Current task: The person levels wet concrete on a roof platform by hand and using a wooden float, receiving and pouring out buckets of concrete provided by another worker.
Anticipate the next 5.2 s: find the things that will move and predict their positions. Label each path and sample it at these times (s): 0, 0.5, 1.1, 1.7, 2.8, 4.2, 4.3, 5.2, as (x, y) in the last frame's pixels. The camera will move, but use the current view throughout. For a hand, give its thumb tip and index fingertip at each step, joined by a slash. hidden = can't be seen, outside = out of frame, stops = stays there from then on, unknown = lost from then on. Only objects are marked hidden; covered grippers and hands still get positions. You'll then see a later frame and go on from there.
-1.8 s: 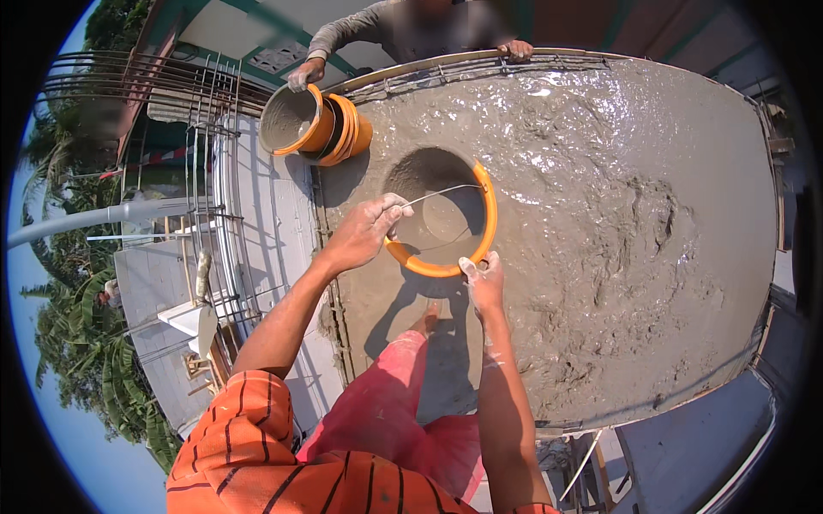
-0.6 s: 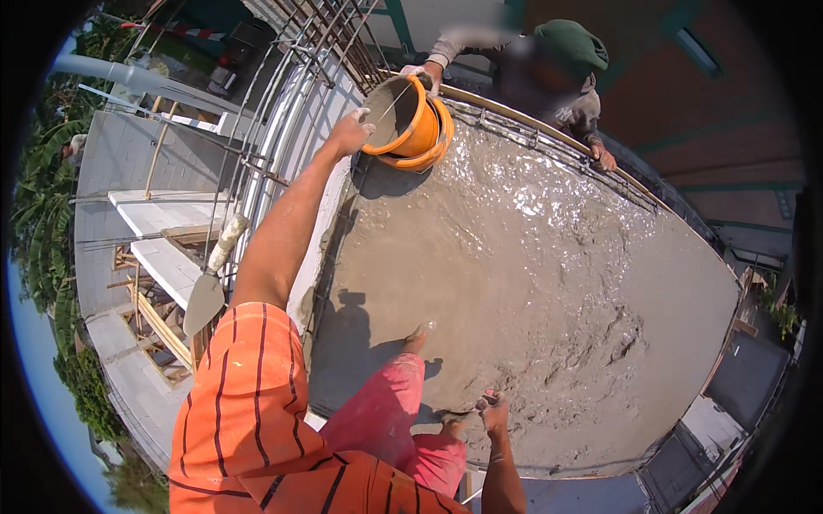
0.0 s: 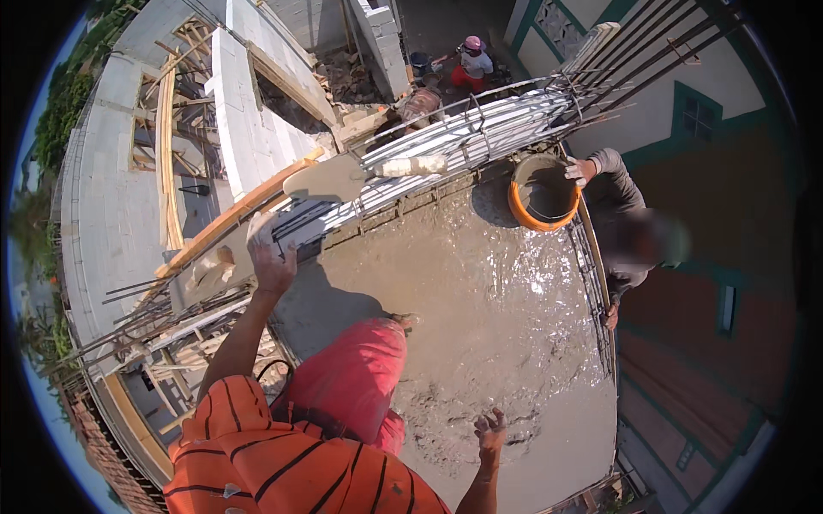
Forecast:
long wooden float: (221, 266) (221, 266) (221, 266) (239, 285) (332, 441) (243, 482) (244, 485) outside
left hand: (289, 241)/(274, 218) (296, 191)/(280, 167) (303, 177)/(290, 152) (288, 169)/(292, 181) (270, 178)/(273, 176) (325, 292)/(326, 286) (323, 290)/(325, 284) (340, 411)/(342, 408)
right hand: (480, 419)/(494, 410) (506, 450)/(516, 441) (398, 475)/(407, 471) (234, 294)/(231, 278) (350, 411)/(360, 405) (227, 449)/(228, 450) (229, 451)/(230, 451) (306, 500)/(304, 503)

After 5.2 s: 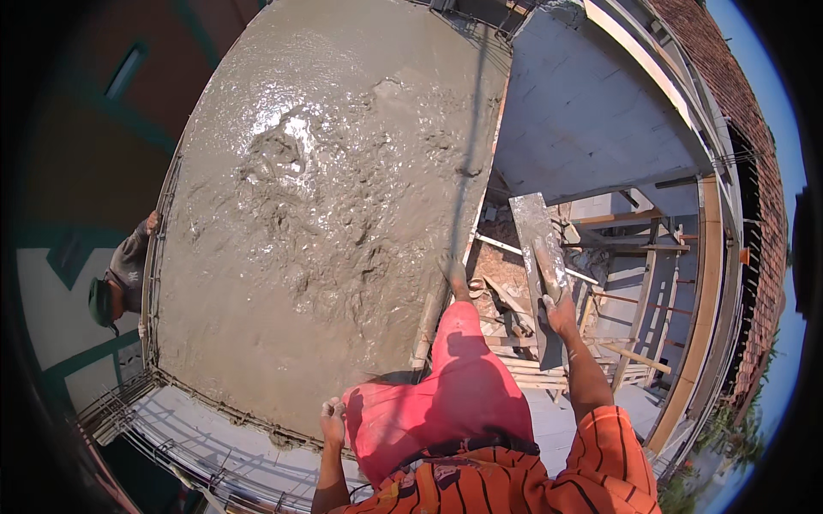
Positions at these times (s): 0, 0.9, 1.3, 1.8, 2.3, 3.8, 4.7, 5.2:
long wooden float: (544, 272) (490, 157) (485, 164) (481, 128) (490, 134) (501, 133) (465, 165) (423, 145)
left hand: (338, 403)/(338, 400) (330, 354)/(330, 351) (335, 337)/(335, 334) (311, 310)/(309, 307) (311, 328)/(310, 326) (301, 394)/(298, 392) (293, 388)/(292, 387) (349, 422)/(348, 421)
right hand: (546, 300)/(560, 289) (492, 160)/(502, 153) (501, 178)/(508, 169) (485, 131)/(495, 126) (494, 140)/(504, 135) (506, 122)/(507, 129) (467, 152)/(471, 157) (426, 131)/(426, 138)

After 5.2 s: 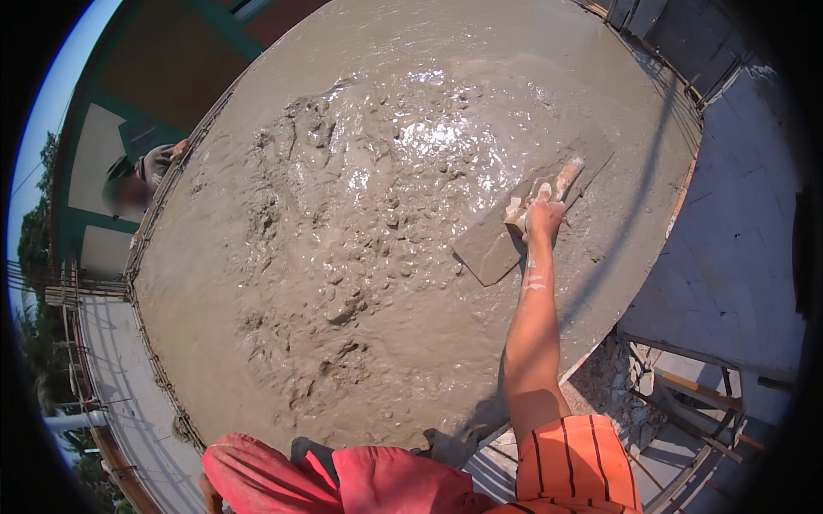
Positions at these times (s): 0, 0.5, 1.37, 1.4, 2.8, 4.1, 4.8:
long wooden float: (531, 209) (478, 185) (437, 171) (413, 174) (418, 197) (342, 323) (609, 278)
left hand: (223, 482)/(224, 481) (185, 423)/(185, 420) (255, 481)/(256, 479) (255, 476)/(255, 473) (268, 510)/(267, 508) (197, 436)/(198, 433) (214, 441)/(213, 437)
right hand: (545, 188)/(541, 200) (486, 179)/(502, 178) (422, 147)/(429, 156) (412, 154)/(421, 163) (414, 179)/(426, 184) (324, 332)/(329, 315) (610, 267)/(620, 270)

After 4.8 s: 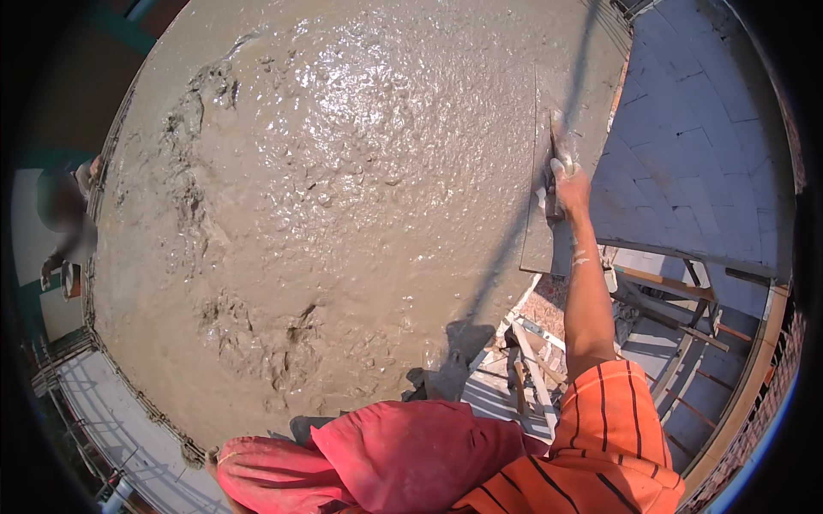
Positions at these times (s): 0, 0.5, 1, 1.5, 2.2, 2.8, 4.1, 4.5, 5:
long wooden float: (553, 177) (476, 192) (465, 226) (569, 120) (289, 222) (221, 383) hidden hidden hidden
left hand: (219, 456)/(217, 452) (214, 445)/(211, 441) (198, 443)/(197, 440) (219, 488)/(218, 486) (239, 472)/(236, 471) (290, 502)/(291, 503) outside outside outside
right hand: (552, 166)/(562, 168) (488, 191)/(490, 195) (493, 242)/(493, 217) (580, 87)/(577, 107) (272, 233)/(284, 226) (216, 375)/(229, 376) (173, 473)/(161, 450) (138, 375)/(132, 350) (97, 256)/(100, 239)

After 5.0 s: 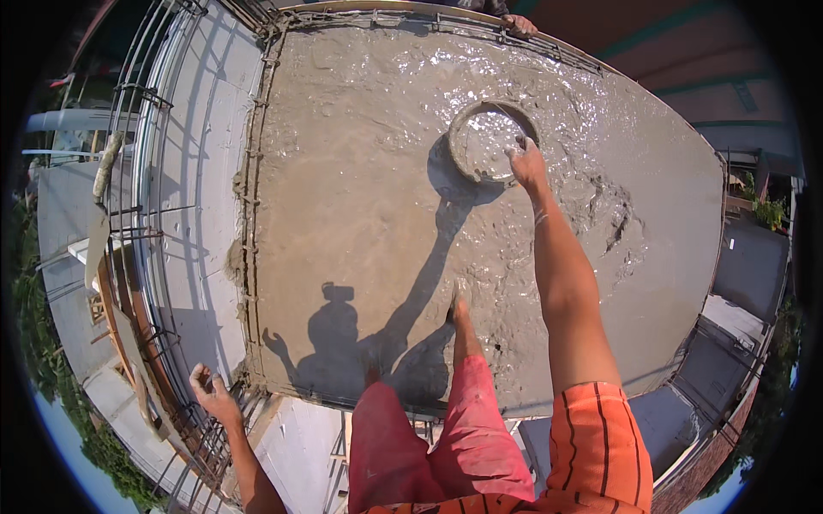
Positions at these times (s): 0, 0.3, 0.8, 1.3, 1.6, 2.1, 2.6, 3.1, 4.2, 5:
concrete-coated orange bucket: (492, 144) (493, 159) (510, 247) (520, 240) (516, 244) (544, 250) (617, 273) (378, 206) (312, 59) (312, 59)
concrete-coated orange bucket: hidden (393, 130) (393, 130) (393, 130) (393, 130) (393, 130) (393, 130) (393, 130) (398, 125) (440, 228)
left hand: (215, 373)/(203, 362) (379, 230)/(376, 227) (470, 228)/(478, 234) (521, 243)/(518, 248) (473, 223)/(471, 222) (497, 223)/(502, 229) (607, 249)/(592, 245) (284, 287)/(288, 289) (257, 273)/(264, 272) (389, 229)/(392, 224)
right hand: (506, 148)/(516, 142) (496, 157)/(500, 173) (544, 241)/(534, 246) (514, 271)/(528, 257) (525, 271)/(533, 266) (580, 269)/(579, 265) (638, 303)/(635, 294) (373, 240)/(367, 226) (392, 119)/(407, 124) (461, 233)/(457, 240)

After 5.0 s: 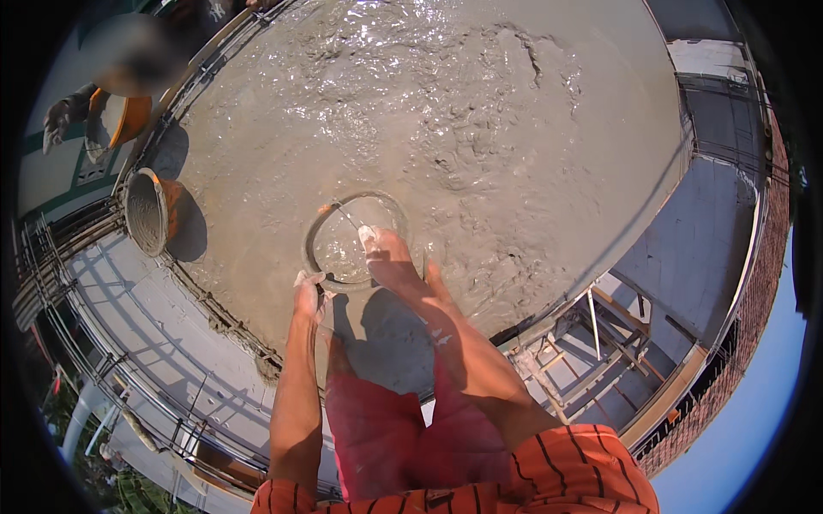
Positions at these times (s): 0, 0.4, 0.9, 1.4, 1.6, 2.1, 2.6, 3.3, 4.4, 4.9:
concrete-coated orange bucket: (356, 240) (465, 164) (503, 111) (520, 96) (486, 118) (243, 278) (133, 224) (151, 210) stops
concrete-coated orange bucket: (118, 118) (118, 118) (118, 118) (118, 118) (118, 118) (118, 118) (201, 210) (259, 257) (446, 58) (473, 52)
left hand: (326, 271)/(325, 263) (452, 180)/(433, 164) (555, 148)/(546, 128) (585, 166)/(581, 153) (527, 157)/(508, 135) (227, 344)/(222, 331) (145, 249)/(144, 246) (280, 256)/(287, 252) (457, 66)/(447, 52) (511, 89)/(505, 79)
right hand: (371, 235)/(376, 238) (516, 158)/(511, 162) (556, 149)/(537, 155) (574, 160)/(559, 159) (570, 163)/(555, 169) (348, 181)/(351, 179) (240, 173)/(254, 169) (286, 216)/(306, 225) (504, 89)/(485, 103) (512, 113)/(494, 115)

